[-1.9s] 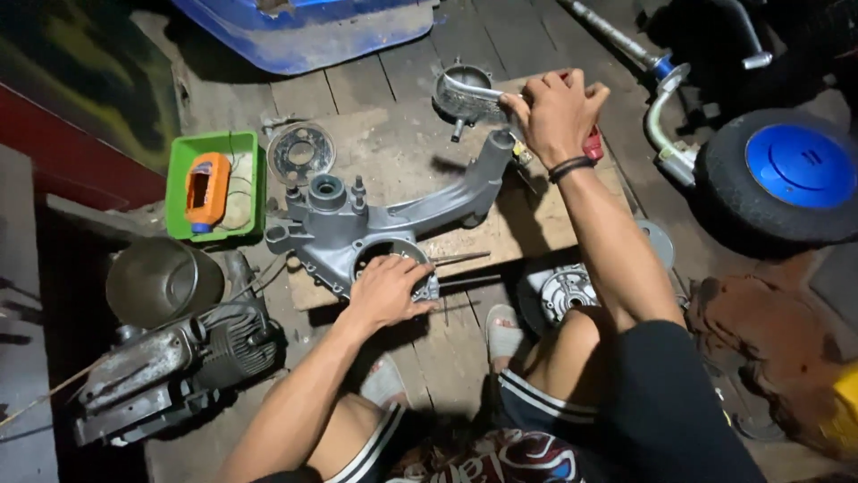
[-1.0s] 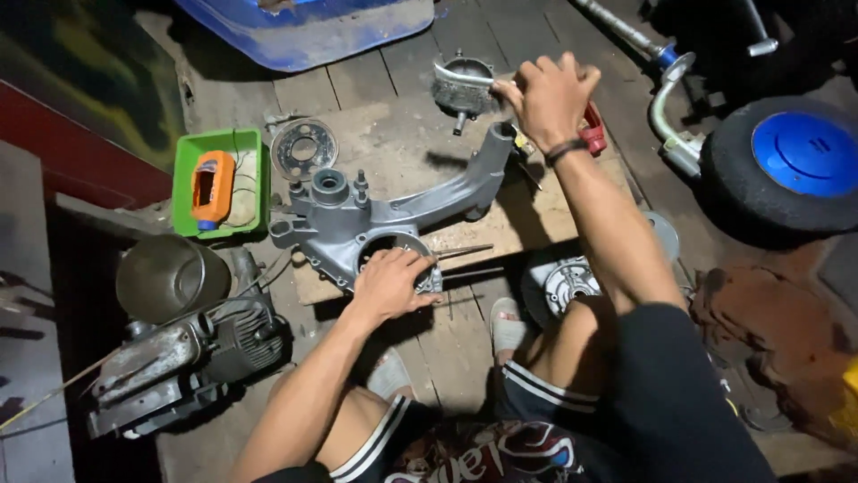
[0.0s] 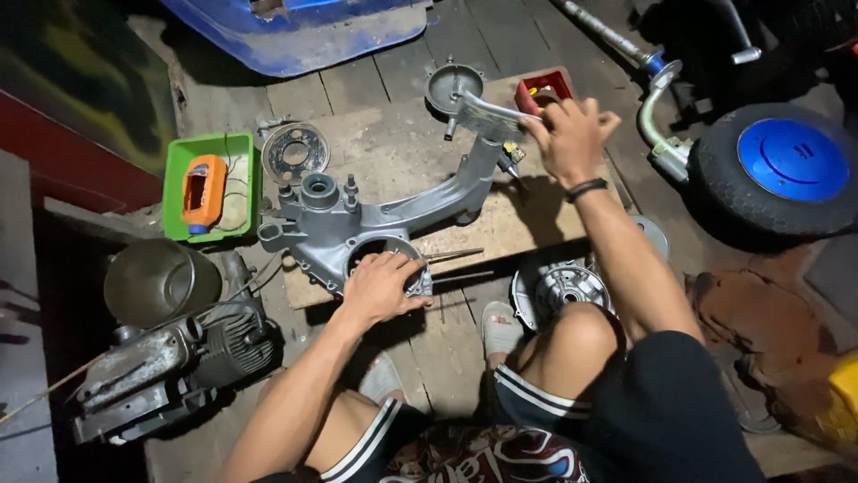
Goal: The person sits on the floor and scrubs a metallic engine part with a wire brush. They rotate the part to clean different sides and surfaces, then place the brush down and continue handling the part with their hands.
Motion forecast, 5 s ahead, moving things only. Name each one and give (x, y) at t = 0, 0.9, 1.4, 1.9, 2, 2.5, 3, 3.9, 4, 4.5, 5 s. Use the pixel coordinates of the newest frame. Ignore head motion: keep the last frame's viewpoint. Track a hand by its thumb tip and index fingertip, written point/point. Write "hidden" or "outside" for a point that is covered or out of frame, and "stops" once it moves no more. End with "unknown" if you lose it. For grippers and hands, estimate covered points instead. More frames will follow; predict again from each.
red-handled wire brush: (520, 118) (510, 106) (499, 105) (498, 110) (524, 116) (503, 113) (498, 112) (483, 121) (511, 126) (544, 114) (554, 103)
right hand: (522, 117)/(546, 120) (513, 105)/(533, 106) (504, 103)/(525, 103) (499, 108)/(522, 111) (527, 112)/(548, 115) (507, 117)/(525, 108) (509, 105)/(529, 103) (482, 121)/(506, 117) (517, 126)/(535, 120) (549, 110)/(569, 116) (560, 100)/(586, 107)

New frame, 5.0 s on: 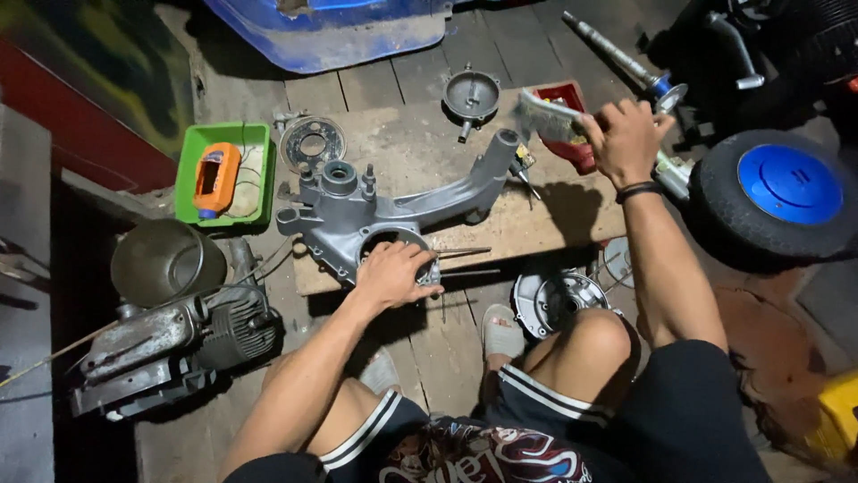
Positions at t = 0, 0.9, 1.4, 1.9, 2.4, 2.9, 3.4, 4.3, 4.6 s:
red-handled wire brush: (574, 117) (673, 103) (619, 119) (551, 146) (496, 200) (527, 164) (525, 131) (467, 199) (469, 198)
right hand: (580, 115)/(603, 124) (671, 122)/(666, 132) (607, 151)/(630, 132) (561, 174)/(572, 169) (519, 216)/(522, 212) (536, 185)/(549, 182) (540, 169)/(566, 168) (479, 211)/(500, 214) (483, 215)/(505, 214)

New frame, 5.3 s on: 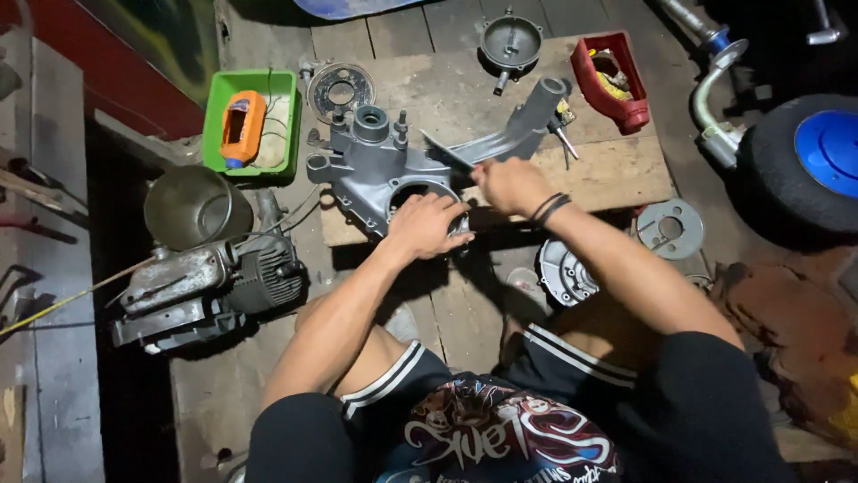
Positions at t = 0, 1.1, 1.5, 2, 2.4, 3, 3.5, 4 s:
red-handled wire brush: (461, 161) (451, 158) (485, 110) (467, 157) (447, 150) (467, 153) stops
left hand: (468, 238)/(464, 209) (470, 236)/(463, 211) (467, 238)/(460, 211) (465, 242)/(456, 215) (464, 240)/(456, 214) (409, 158)/(398, 125) (420, 160)/(406, 134) (421, 162)/(405, 135)
right hand: (475, 174)/(492, 174) (469, 176)/(479, 180) (510, 134)/(521, 127) (502, 176)/(511, 159) (477, 168)/(485, 155) (499, 166)/(501, 178) (505, 168)/(508, 187) (501, 167)/(509, 186)

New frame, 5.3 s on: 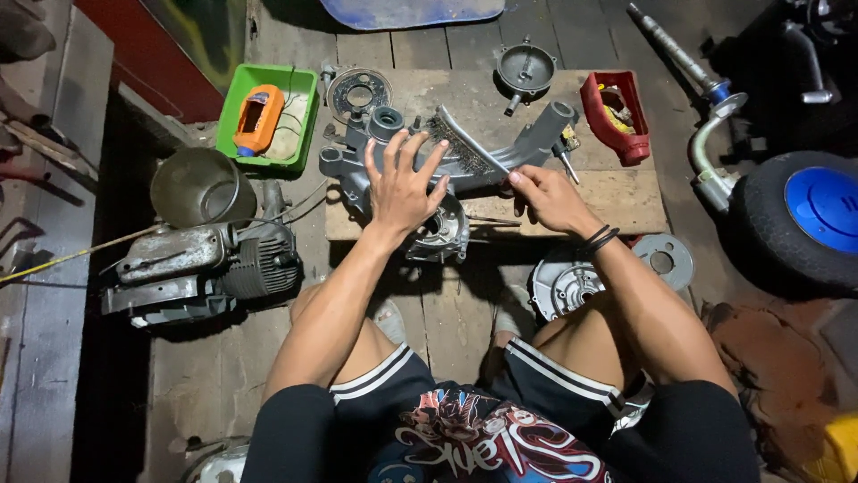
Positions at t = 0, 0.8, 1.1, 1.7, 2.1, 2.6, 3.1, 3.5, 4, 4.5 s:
red-handled wire brush: (485, 153) (484, 152) (484, 157) (485, 156) (490, 148) (487, 151) (486, 150) (502, 155) (518, 185) (507, 193)
left hand: (445, 171)/(446, 142) (449, 175)/(451, 146) (447, 172)/(445, 153) (446, 170)/(442, 153) (443, 168)/(442, 142) (452, 182)/(444, 146) (446, 177)/(442, 150) (416, 169)/(418, 153) (381, 189)/(370, 173) (379, 204)/(368, 185)
right hand: (514, 174)/(515, 195) (514, 176)/(514, 196) (514, 180)/(517, 199) (517, 179)/(519, 198) (521, 175)/(517, 194) (517, 177)/(514, 190) (516, 177)/(513, 188) (523, 184)/(534, 172) (545, 205)/(554, 194) (529, 202)/(536, 199)

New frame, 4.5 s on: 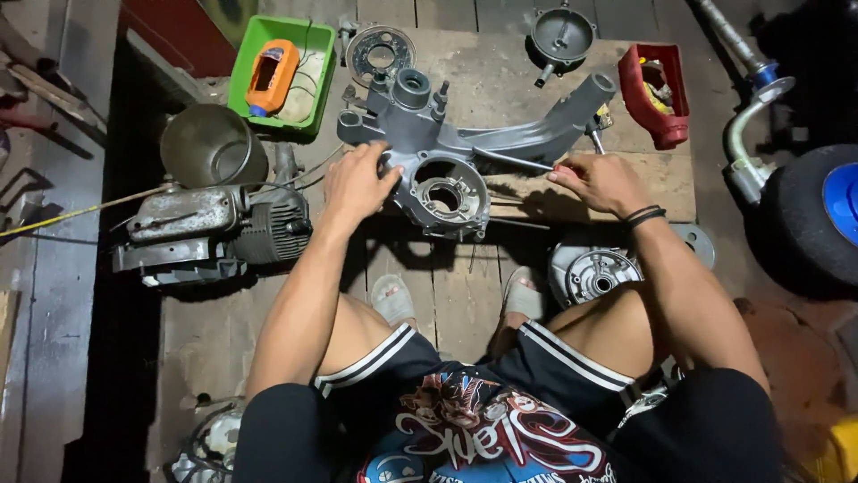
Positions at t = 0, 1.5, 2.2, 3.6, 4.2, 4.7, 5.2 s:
red-handled wire brush: (531, 165) (528, 160) (554, 170) (649, 99) (648, 97) (656, 86) (713, 65)
left hand: (396, 171)/(385, 150) (402, 165)/(393, 144) (405, 162)/(396, 141) (404, 158)/(386, 160) (402, 162)/(388, 161) (406, 159)/(400, 143) (419, 155)/(417, 129)
right hand: (554, 176)/(561, 173) (553, 168)/(576, 168) (577, 179)/(593, 178) (646, 132)/(661, 130) (643, 133)/(658, 129) (647, 132)/(656, 136) (678, 112)/(689, 113)

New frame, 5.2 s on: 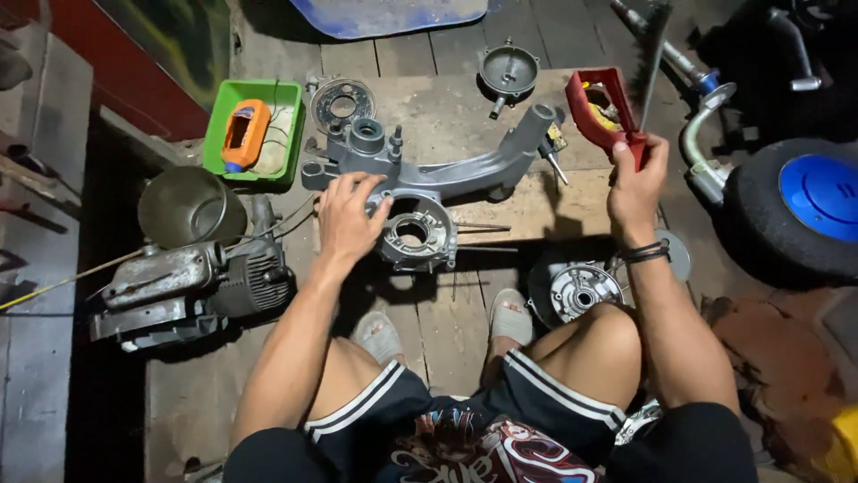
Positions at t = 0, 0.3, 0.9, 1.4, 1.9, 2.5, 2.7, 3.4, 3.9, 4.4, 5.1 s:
red-handled wire brush: (646, 97) (652, 86) (608, 70) (596, 72) (606, 80) (604, 81) (604, 80) (599, 85) (598, 88) (606, 91) (583, 90)
left hand: (389, 202)/(384, 179) (409, 203)/(401, 181) (428, 215)/(420, 188) (436, 286)/(432, 236) (421, 280)/(423, 239) (411, 279)/(424, 237) (410, 275)/(426, 234) (420, 274)/(435, 224) (425, 278)/(434, 228) (424, 275)/(434, 225) (430, 259)/(432, 206)
right hand: (623, 141)/(634, 140) (609, 135)/(623, 137) (571, 119)/(584, 116) (566, 123)/(586, 114) (575, 129)/(590, 125) (576, 130)/(594, 126) (572, 132)/(591, 126) (577, 132)/(592, 129) (577, 135)/(593, 130) (582, 136)/(597, 134) (561, 131)/(578, 129)

